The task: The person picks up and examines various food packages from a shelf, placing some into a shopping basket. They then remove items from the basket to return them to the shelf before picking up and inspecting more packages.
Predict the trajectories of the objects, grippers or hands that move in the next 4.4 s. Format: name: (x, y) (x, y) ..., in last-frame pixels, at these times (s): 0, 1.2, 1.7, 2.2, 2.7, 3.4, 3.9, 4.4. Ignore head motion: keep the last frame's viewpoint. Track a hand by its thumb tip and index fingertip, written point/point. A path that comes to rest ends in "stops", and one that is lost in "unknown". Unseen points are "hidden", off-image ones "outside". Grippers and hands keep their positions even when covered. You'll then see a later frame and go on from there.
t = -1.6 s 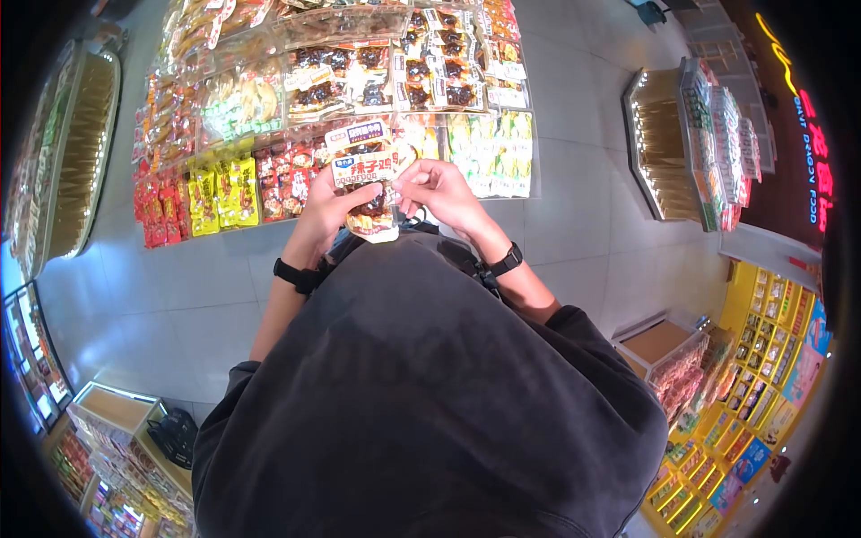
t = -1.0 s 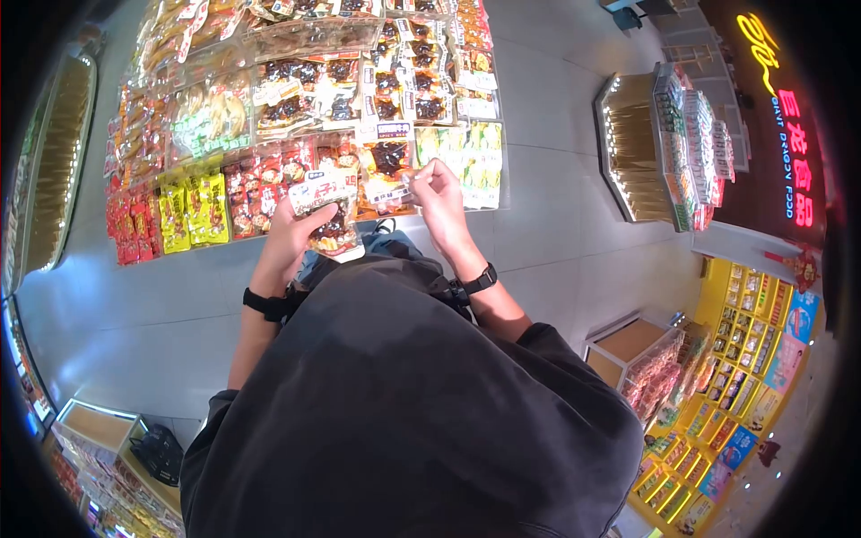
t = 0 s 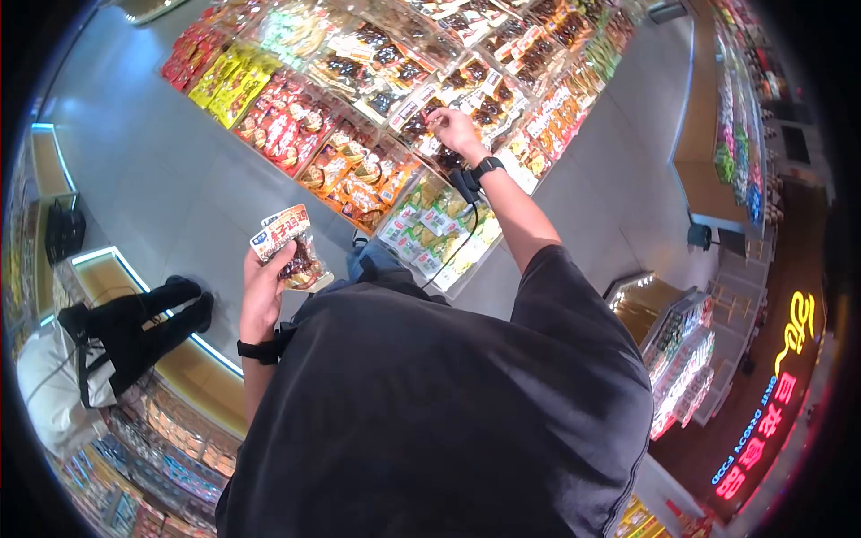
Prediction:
red and white spicy chicken packet: (295, 250) (474, 403) (604, 338) (657, 288) (674, 228) (674, 163) (669, 149) (616, 44)
red and white spicy chicken packet: (270, 247) (448, 432) (583, 358) (659, 290) (677, 222) (676, 160) (673, 155) (635, 157)
left hand: (289, 242)/(290, 231) (426, 427)/(427, 403) (568, 346)/(571, 327) (659, 288)/(653, 268) (675, 227)/(672, 206) (676, 164)/(663, 141) (673, 151)/(657, 135) (631, 159)/(617, 144)
right hand: (433, 128)/(429, 120) (485, 396)/(474, 379) (621, 328)/(612, 316) (665, 280)/(660, 272) (678, 226)/(674, 218) (679, 157)/(668, 148) (673, 142)/(661, 136) (620, 33)/(620, 35)

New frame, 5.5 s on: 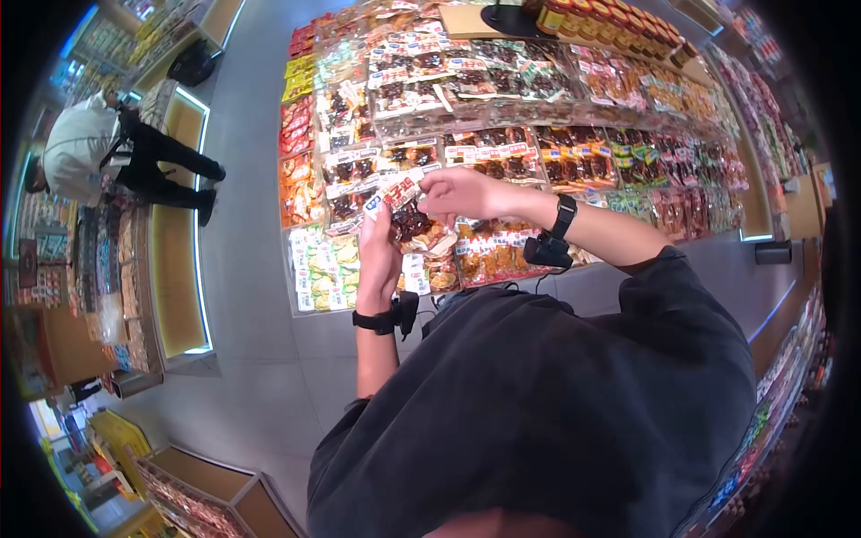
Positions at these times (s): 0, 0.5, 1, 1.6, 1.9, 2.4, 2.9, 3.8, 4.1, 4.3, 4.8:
red and white spicy chicken packet: (408, 214) (442, 82) (425, 74) (406, 84) hidden hidden hidden hidden hidden hidden hidden
left hand: (380, 204)/(395, 193) (411, 100)/(391, 80) unknown
right hand: (421, 205)/(422, 207) (447, 78)/(454, 80) (432, 83)/(443, 71) (595, 283)/(595, 267) (602, 352)/(602, 347) (622, 360)/(621, 359) (652, 365)/(651, 366) (729, 327)/(727, 326) (753, 283)/(754, 284) (752, 286)/(752, 289) (760, 294)/(759, 297)

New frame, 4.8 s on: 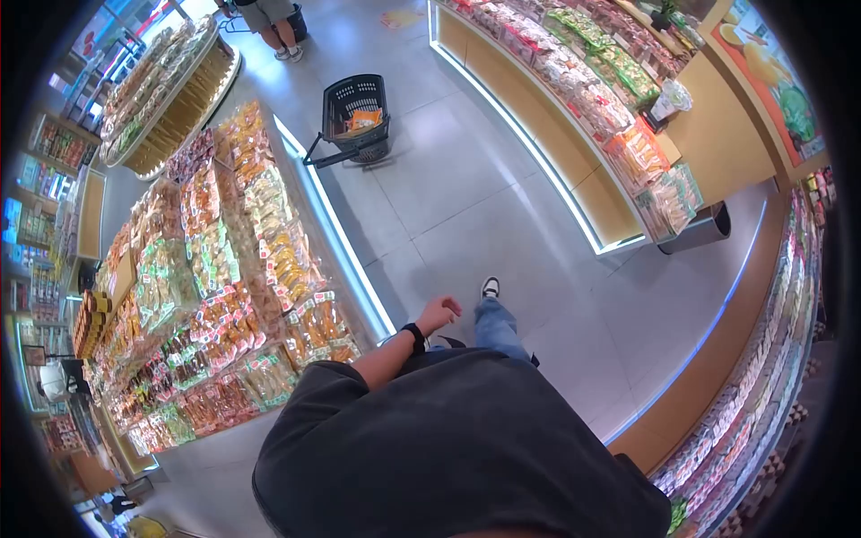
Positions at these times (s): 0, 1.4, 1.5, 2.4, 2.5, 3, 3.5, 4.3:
black wheeled shopping basket: (357, 118) (357, 120) (358, 126) (380, 181) stops
clear packet of pale snack: hidden hidden hidden hidden hidden (373, 202) (375, 199) (386, 186)
large orange snack bag: (363, 120) (363, 120) (363, 120) (363, 120) (363, 120) (363, 120) (363, 120) (374, 177)
left hand: (449, 314)/(460, 309) (338, 169)/(344, 170) (343, 177)/(349, 178) (399, 274)/(408, 275) (402, 275)/(411, 276) (400, 272)/(403, 279) (377, 221)/(368, 231) (384, 183)/(387, 185)
right hand: (558, 413)/(556, 417) (493, 100)/(494, 104) (484, 89)/(485, 92) (384, 158)/(387, 163) (383, 173)/(385, 176) (371, 197)/(379, 196) (371, 198)/(374, 198) (371, 181)/(372, 165)

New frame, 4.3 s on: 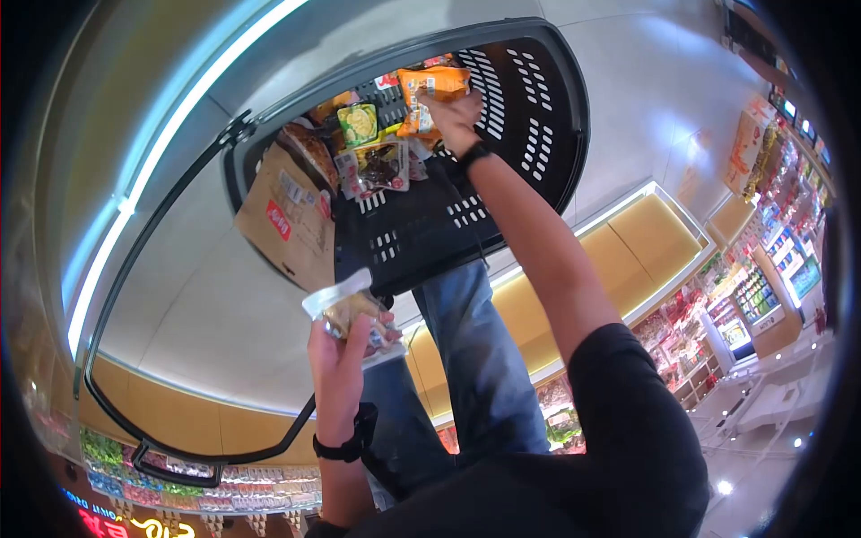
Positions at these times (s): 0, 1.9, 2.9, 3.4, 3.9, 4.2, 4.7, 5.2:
clear packet of pale snack: (352, 315) (388, 301) (374, 302) (399, 296) (402, 290) (413, 300) (400, 299) (364, 299)
small orange snack packet: hidden (445, 116) (394, 274) (411, 272) (417, 260) (431, 278) (422, 282) (391, 281)
green and white chicken feet packet: hidden hidden (420, 126) (410, 120) (445, 194) hidden hidden hidden
pink and white packet of dark jerky: hidden hidden (431, 99) (413, 96) (443, 152) (418, 232) (395, 249) (379, 262)
large orange snack bag: (430, 98) (358, 121) stops
left hand: (363, 317)/(360, 301) (388, 292)/(397, 273) (377, 298)/(349, 268) (400, 296)/(387, 269) (398, 285)/(387, 248) (412, 299)/(404, 263) (401, 301)/(392, 265) (357, 304)/(351, 269)
right hand: (419, 96)/(466, 92) (463, 129)/(464, 133) (433, 124)/(457, 115) (409, 111)/(430, 110) (474, 188)/(491, 187) (448, 264)/(464, 245) (448, 253)/(439, 259) (417, 180)/(386, 169)

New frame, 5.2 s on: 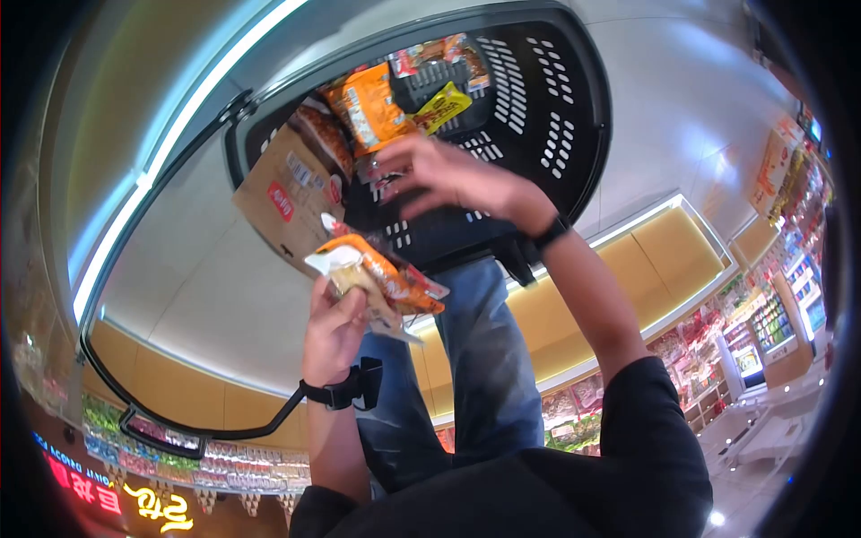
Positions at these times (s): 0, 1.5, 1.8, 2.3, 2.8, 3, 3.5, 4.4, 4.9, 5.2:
clear packet of pale snack: (358, 286) hidden outside outside outside outside outside outside hidden hidden
small orange snack packet: (387, 270) hidden outside outside outside outside outside outside hidden hidden
pink and white packet of dark jerky: (377, 249) hidden hidden outside outside outside outside outside hidden hidden

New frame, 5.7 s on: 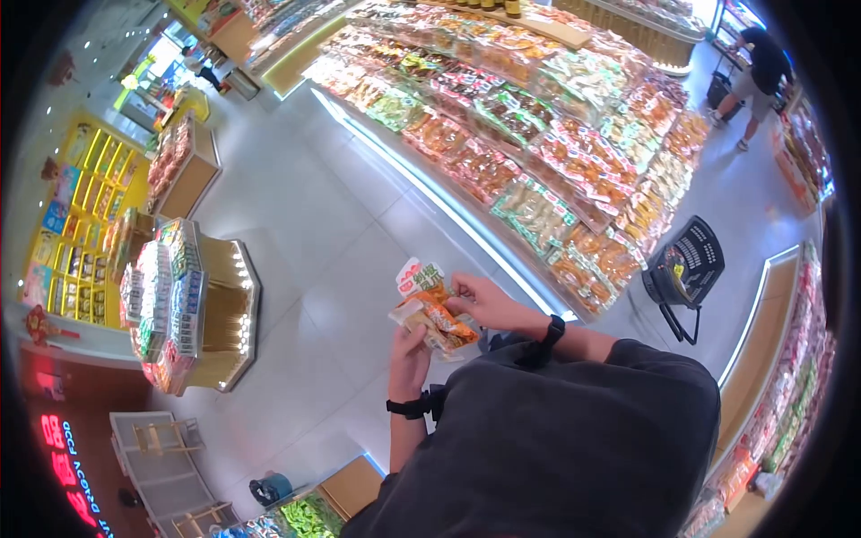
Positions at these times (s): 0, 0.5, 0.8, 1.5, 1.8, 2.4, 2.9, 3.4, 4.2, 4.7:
clear packet of pale snack: (428, 327) (402, 232) (381, 203) (318, 147) (325, 126) (341, 93) (329, 88) (332, 94) (349, 80) (351, 80)
small orange snack packet: (445, 317) (419, 224) (399, 197) (329, 141) (336, 120) (352, 90) (337, 90) (337, 101) (351, 88) (360, 80)
green and white chicken feet packet: (433, 291) (432, 200) (428, 176) (364, 92) (362, 72) (354, 45) (333, 46) (343, 54) (358, 72) (374, 67)
pink and white packet of dark jerky: (412, 277) (395, 197) (380, 175) (321, 131) (332, 110) hidden hidden hidden hidden hidden
left hand: (420, 328)/(422, 305) (395, 225)/(403, 214) (375, 199)/(385, 191) (314, 141)/(326, 139) (323, 119)/(334, 118) (338, 87)/(349, 89) (326, 83)/(338, 84) (330, 86)/(341, 88) (351, 77)/(362, 81) (350, 75)/(361, 79)
right hand: (449, 303)/(462, 298) (446, 204)/(450, 203) (439, 175)/(440, 176) (370, 89)/(371, 88) (367, 69)/(370, 67) (349, 50)/(363, 44) (330, 54)/(345, 44) (341, 58)/(353, 54) (358, 77)/(365, 78) (373, 71)/(378, 73)

